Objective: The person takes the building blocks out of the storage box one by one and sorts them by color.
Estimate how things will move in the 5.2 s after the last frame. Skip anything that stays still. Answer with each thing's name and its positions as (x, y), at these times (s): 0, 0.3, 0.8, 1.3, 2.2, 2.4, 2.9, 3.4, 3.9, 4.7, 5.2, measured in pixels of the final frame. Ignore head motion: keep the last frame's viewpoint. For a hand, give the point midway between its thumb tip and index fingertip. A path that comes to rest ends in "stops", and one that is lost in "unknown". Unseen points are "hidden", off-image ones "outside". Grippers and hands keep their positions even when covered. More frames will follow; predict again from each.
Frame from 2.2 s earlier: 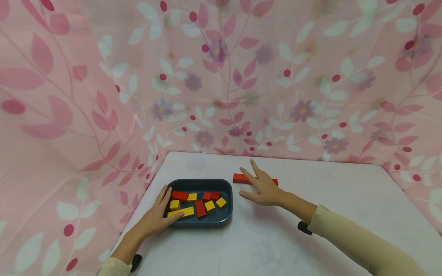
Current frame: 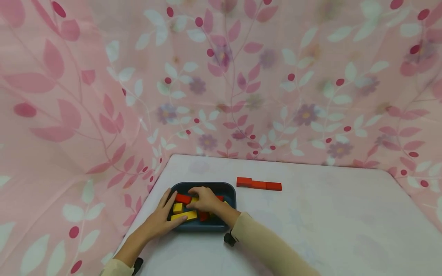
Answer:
red rectangular block: (183, 199) (183, 199) (184, 198) (183, 197) (184, 198) (187, 197) (197, 196) (215, 192) (237, 189) (268, 182) (281, 181)
right hand: (184, 201) (184, 203) (185, 204) (180, 200) (182, 200) (184, 201) (195, 199) (214, 196) (236, 192) (267, 185) (281, 184)

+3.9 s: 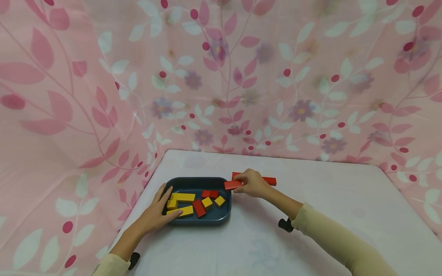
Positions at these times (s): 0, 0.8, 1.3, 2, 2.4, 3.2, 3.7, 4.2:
red rectangular block: (233, 185) (263, 178) (276, 177) (289, 181) (288, 182) (285, 182) stops
right hand: (231, 187) (262, 181) (275, 179) (289, 184) stops

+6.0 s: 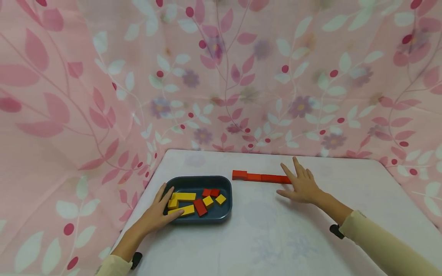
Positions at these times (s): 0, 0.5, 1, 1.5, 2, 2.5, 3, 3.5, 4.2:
right hand: (279, 178) (263, 183) (245, 190) (227, 193) (208, 194) (193, 204) (192, 211) (191, 210) (189, 205)

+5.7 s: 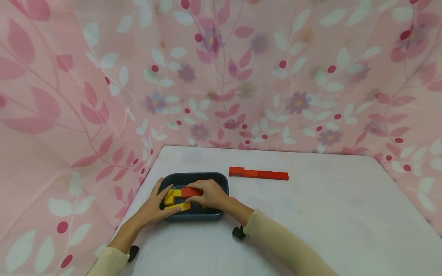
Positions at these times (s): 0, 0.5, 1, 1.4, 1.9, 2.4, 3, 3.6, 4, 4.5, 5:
red rectangular block: (191, 192) (219, 186) (265, 187) (289, 190) (304, 187) (304, 181) (299, 178) stops
right hand: (184, 196) (213, 189) (261, 191) (288, 194) (302, 191) (304, 185) (301, 181) (298, 179) (297, 179) (297, 179) (300, 169)

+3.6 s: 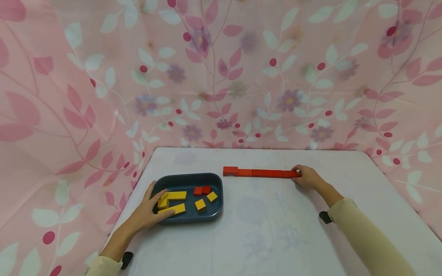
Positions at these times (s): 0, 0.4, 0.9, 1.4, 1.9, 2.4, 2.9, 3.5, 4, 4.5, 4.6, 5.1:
right hand: (291, 176) (291, 176) (291, 176) (294, 166) (274, 174) (256, 178) (235, 177) (200, 188) (193, 190) (195, 197) (194, 196) (189, 195)

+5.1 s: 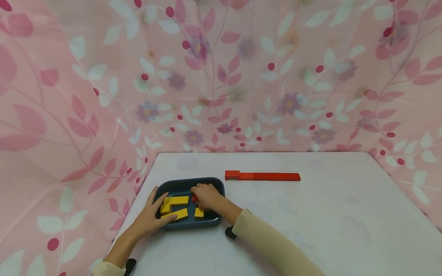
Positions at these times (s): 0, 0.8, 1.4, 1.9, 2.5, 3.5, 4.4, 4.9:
small red square block: (195, 197) (190, 190) (194, 187) (199, 198) (238, 191) (294, 201) (307, 184) (305, 176)
right hand: (190, 199) (184, 191) (183, 189) (188, 205) (229, 196) (289, 206) (304, 188) (304, 180)

